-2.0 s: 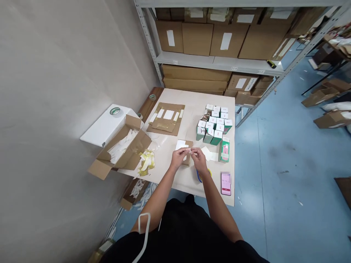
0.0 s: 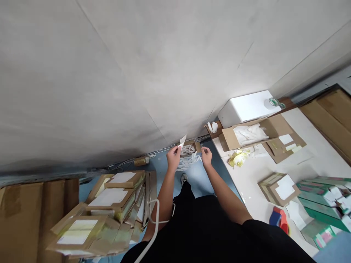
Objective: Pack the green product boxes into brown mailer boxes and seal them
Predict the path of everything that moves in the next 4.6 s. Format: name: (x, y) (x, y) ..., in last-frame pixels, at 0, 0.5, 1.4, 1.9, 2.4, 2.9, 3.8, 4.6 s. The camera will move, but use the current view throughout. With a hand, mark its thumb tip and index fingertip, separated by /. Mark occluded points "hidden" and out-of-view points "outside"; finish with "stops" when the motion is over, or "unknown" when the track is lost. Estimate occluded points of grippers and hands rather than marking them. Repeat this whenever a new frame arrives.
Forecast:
white shipping label: (183, 141) (226, 160) (315, 196) (288, 191) (283, 190) (280, 188) (276, 167) hidden
small taped brown mailer box: (280, 189) (280, 189) (280, 189) (280, 189) (280, 189) (280, 189) (278, 173) (292, 178)
left hand: (181, 147)/(182, 147) (230, 159)/(230, 159) (308, 197)/(296, 188) (280, 189)/(280, 190) (274, 187)/(275, 189) (274, 187)/(274, 186) (277, 178)/(278, 170) (288, 183)/(294, 174)
right hand: (202, 149)/(202, 149) (235, 159)/(227, 161) (313, 204)/(307, 207) (285, 198)/(288, 202) (279, 196)/(284, 200) (275, 196)/(280, 202) (269, 181)/(272, 178) (293, 187)/(296, 180)

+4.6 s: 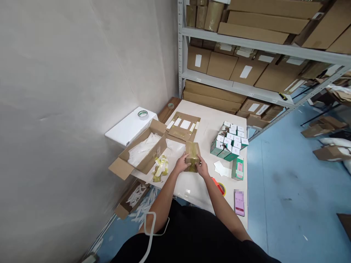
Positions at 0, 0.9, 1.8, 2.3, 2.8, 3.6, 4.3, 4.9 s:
small taped brown mailer box: (192, 156) (65, 239) outside outside outside hidden hidden outside
left hand: (190, 164)/(190, 153) outside unknown
right hand: (196, 163)/(196, 155) (95, 246)/(80, 241) outside outside unknown

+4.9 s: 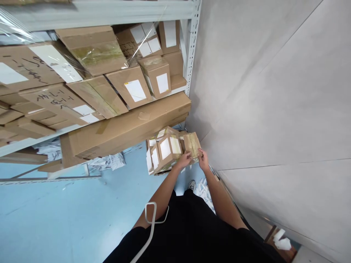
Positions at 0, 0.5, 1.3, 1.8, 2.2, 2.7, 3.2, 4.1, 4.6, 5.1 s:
right hand: (198, 154)/(198, 150) (197, 158)/(197, 151) (199, 157)/(199, 150) (204, 155)/(206, 147) (207, 170)/(213, 163) (231, 224)/(240, 218) outside outside outside outside

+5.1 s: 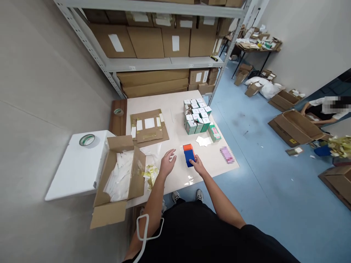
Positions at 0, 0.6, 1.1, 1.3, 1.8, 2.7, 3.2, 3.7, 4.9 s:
orange and blue tape dispenser: (189, 155) (181, 153) (176, 155) (173, 155) (173, 154) (106, 162) (87, 172) (80, 171) (80, 171)
left hand: (175, 155)/(176, 150) (169, 149)/(172, 144) (165, 156)/(168, 157) (159, 152)/(163, 154) (147, 151)/(153, 148) (49, 226)/(37, 220) (39, 250)/(25, 246) (113, 170)/(110, 162) (204, 135)/(203, 130)
right hand: (189, 159)/(193, 159) (180, 164)/(181, 154) (176, 165)/(178, 159) (173, 166)/(176, 159) (172, 164)/(174, 158) (105, 174)/(105, 170) (81, 184)/(77, 178) (128, 157)/(122, 149) (215, 132)/(216, 129)

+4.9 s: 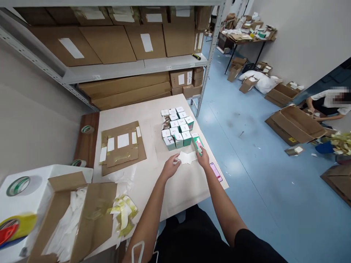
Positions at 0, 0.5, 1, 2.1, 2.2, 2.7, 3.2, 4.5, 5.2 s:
green product box: (198, 145) (197, 143) (201, 146) (160, 184) (161, 184) (161, 184) (161, 183) (158, 186) (159, 186)
right hand: (197, 152)/(199, 146) (202, 146)/(203, 145) unknown

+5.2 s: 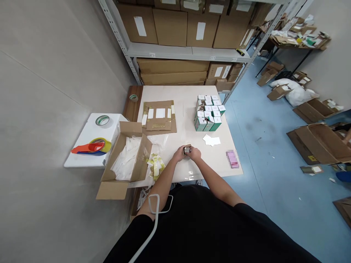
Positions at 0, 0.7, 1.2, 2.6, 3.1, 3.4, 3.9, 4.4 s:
cream tumbler with metal rim: (187, 150) (187, 146) (192, 130) (185, 128) (188, 128) (190, 128) (189, 129) (188, 130)
right hand: (185, 154)/(188, 151) (186, 147)/(189, 143) (191, 125)/(192, 118) (186, 140)/(191, 117) (187, 141)/(196, 119) (188, 142)/(195, 120) (187, 141)/(196, 122) (185, 143)/(194, 124)

